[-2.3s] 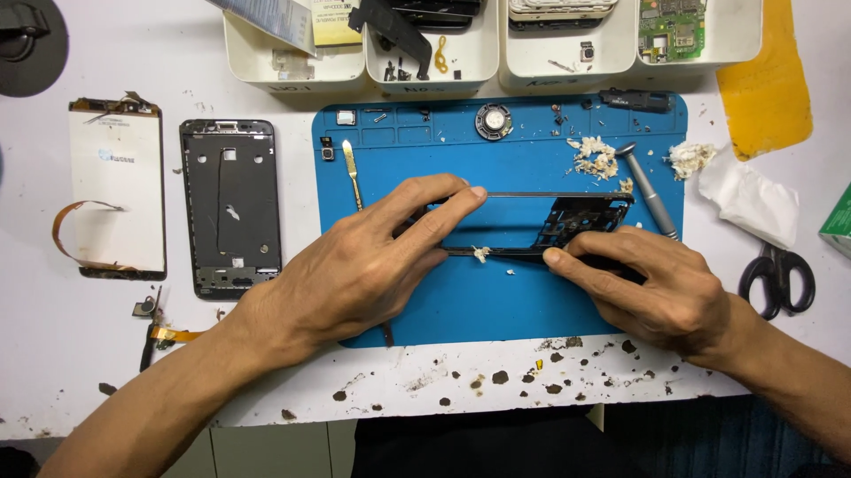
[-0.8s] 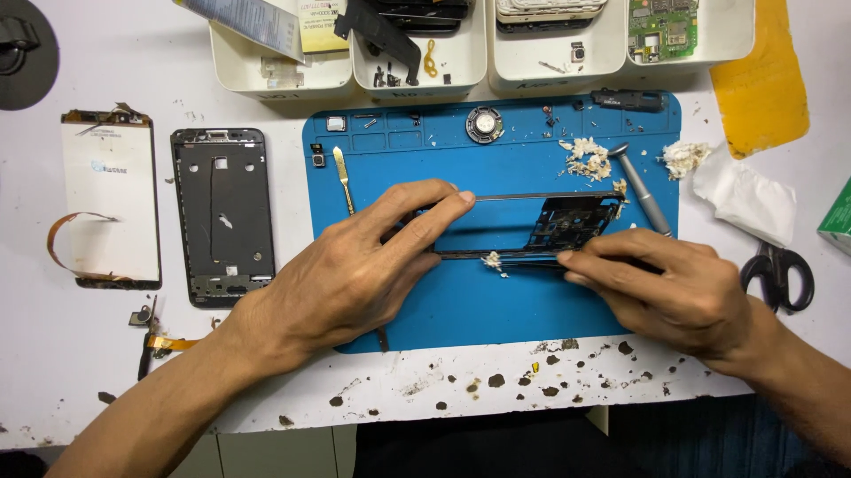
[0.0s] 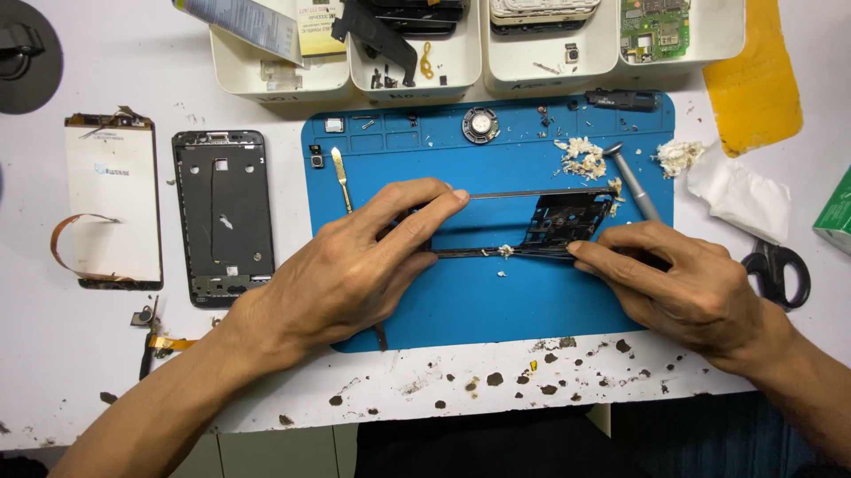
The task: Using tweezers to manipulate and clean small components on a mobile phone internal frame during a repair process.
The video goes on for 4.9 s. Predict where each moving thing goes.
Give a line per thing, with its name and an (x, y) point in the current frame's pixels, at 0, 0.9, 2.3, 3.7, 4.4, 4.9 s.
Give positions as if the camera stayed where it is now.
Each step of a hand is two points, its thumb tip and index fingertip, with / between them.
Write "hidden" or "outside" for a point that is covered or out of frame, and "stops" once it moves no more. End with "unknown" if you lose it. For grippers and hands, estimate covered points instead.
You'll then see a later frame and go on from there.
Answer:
black tweezers: (593, 254) (636, 253) (619, 259) (628, 270) (626, 275) (621, 277)
small clump of white adhesive scraps: (505, 251) (542, 246) (528, 250) (532, 259) stops
right hand: (591, 264)/(575, 243) (630, 258)/(625, 241) (605, 258)/(604, 248) (610, 271)/(609, 256) (612, 283)/(613, 263) (602, 286)/(600, 262)

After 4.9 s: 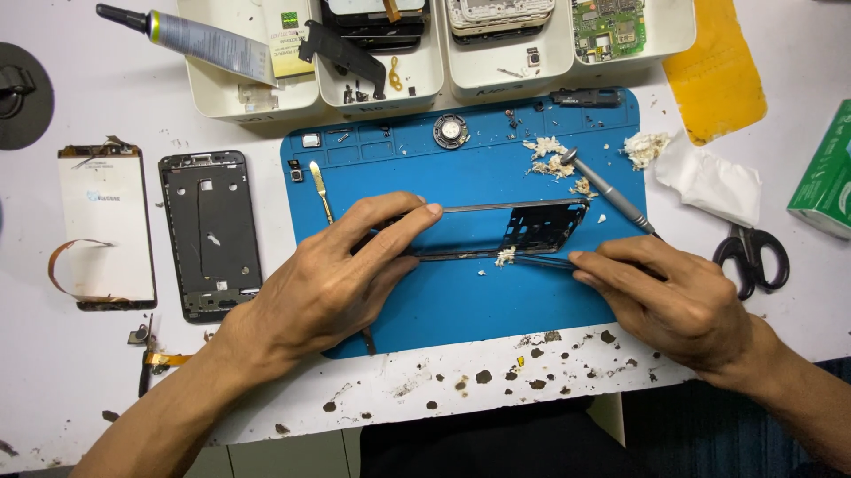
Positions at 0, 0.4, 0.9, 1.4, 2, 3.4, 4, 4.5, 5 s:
black tweezers: (596, 268) (599, 271) (600, 283) (597, 315) (556, 281) (564, 287) (591, 289) (616, 285) (609, 283)
right hand: (579, 278)/(573, 255) (578, 278)/(574, 256) (581, 296)/(574, 272) (573, 337)/(575, 267) (532, 294)/(520, 260) (573, 308)/(562, 276) (589, 309)/(576, 273) (608, 296)/(603, 276) (603, 299)/(595, 274)

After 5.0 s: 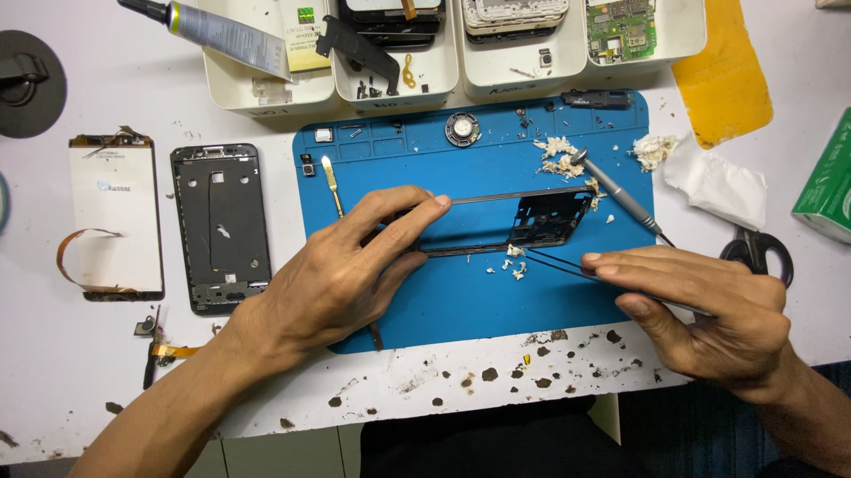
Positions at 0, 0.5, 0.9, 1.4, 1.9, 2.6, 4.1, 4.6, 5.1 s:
black phone internal frame: (489, 223) (490, 224) (489, 224) (490, 224) (490, 223) (490, 222) (485, 203) (471, 220) (477, 219)
black tweezers: (618, 281) (614, 275) (623, 277) (618, 264) (614, 255) (650, 277) (657, 321) (640, 205) (614, 225)
left hand: (419, 248)/(442, 200) (422, 248)/(442, 200) (421, 249)/(443, 202) (422, 248)/(442, 200) (422, 248)/(442, 200) (423, 247)/(443, 199) (418, 253)/(431, 171) (402, 274)/(426, 178) (491, 241)/(503, 216)
right hand: (613, 297)/(605, 272) (608, 287)/(602, 271) (618, 282)/(607, 263) (617, 269)/(604, 253) (618, 252)/(601, 246) (661, 279)/(640, 257) (621, 332)/(600, 291) (615, 218)/(583, 198) (598, 234)/(568, 217)

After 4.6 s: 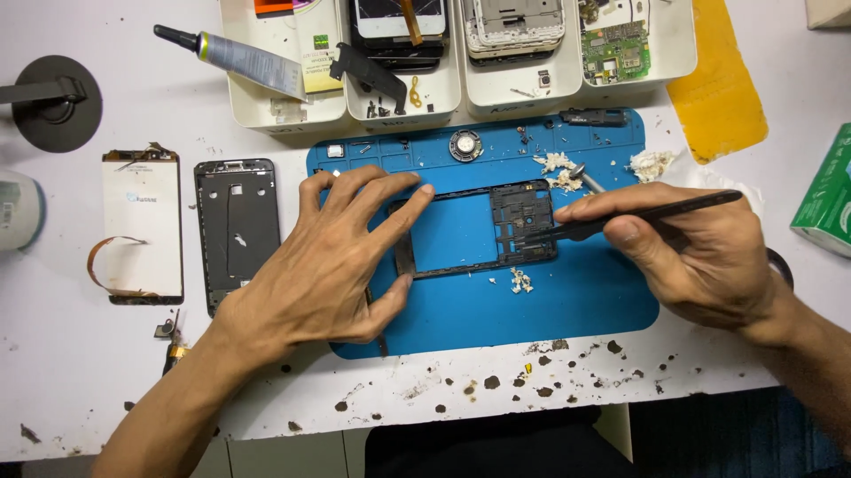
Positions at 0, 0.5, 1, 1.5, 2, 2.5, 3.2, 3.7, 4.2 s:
black phone internal frame: (472, 231) (476, 230) (476, 230) (477, 229) (472, 228) (448, 203) (426, 190) (426, 192) (432, 194)
black tweezers: (630, 218) (606, 236) (679, 188) (648, 229) (669, 228) (571, 332) (603, 272) (603, 275) (544, 316)
left hand: (406, 281)/(429, 192) (488, 250)/(499, 227) (468, 224)/(454, 223) (433, 276)/(434, 199) (424, 278)/(428, 194) (406, 261)/(374, 165) (386, 253)/(343, 149) (384, 256)/(339, 151) (389, 257)/(348, 152)
right hand: (606, 229)/(577, 211) (590, 245)/(562, 229) (686, 181)/(638, 183) (605, 257)/(593, 238) (640, 248)/(608, 228) (542, 334)/(497, 302) (538, 295)/(531, 216) (527, 314)/(519, 218) (488, 380)/(458, 274)

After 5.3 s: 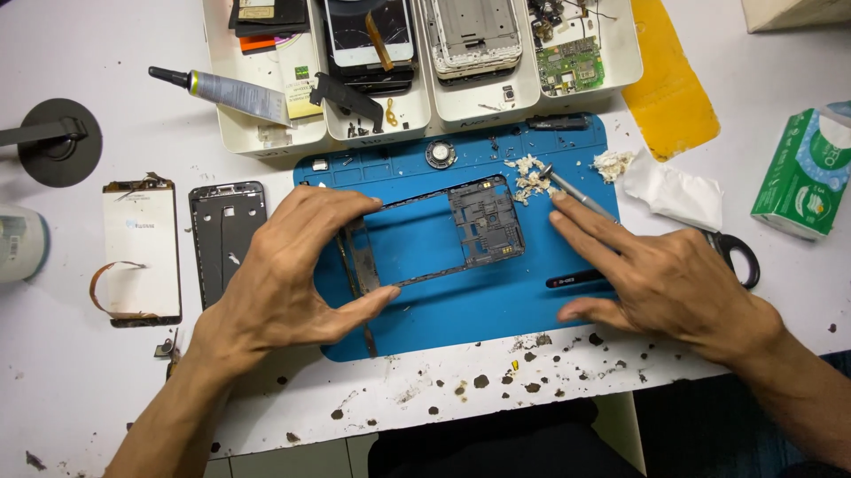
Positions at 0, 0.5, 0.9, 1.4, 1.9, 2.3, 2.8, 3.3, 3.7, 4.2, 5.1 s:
black phone internal frame: (431, 235) (424, 217) (426, 209) (425, 208) (426, 210) (428, 215) (420, 236) (451, 264) (448, 237) (439, 244) (470, 236)
black tweezers: (614, 272) (604, 272) (477, 332) (496, 293) (521, 272) (552, 251) (571, 261) (581, 240) (581, 240) hidden hidden
left hand: (397, 289)/(376, 205) (387, 276)/(357, 190) (389, 269)/(359, 183) (382, 260)/(351, 178) (383, 263)/(351, 179) (384, 265)/(352, 177) (382, 287)/(362, 203) (384, 274)/(408, 225) (400, 268)/(398, 222) (413, 257)/(392, 225) (393, 293)/(428, 281)
right hand: (559, 320)/(555, 217) (567, 295)/(559, 236) (477, 347)/(471, 318) (498, 293)/(501, 274) (518, 263)/(525, 247) (535, 240)/(545, 222) (575, 261)/(583, 245) (572, 265)/(586, 188) (518, 232)/(504, 206) (510, 248)/(527, 215) (532, 201)/(527, 163)

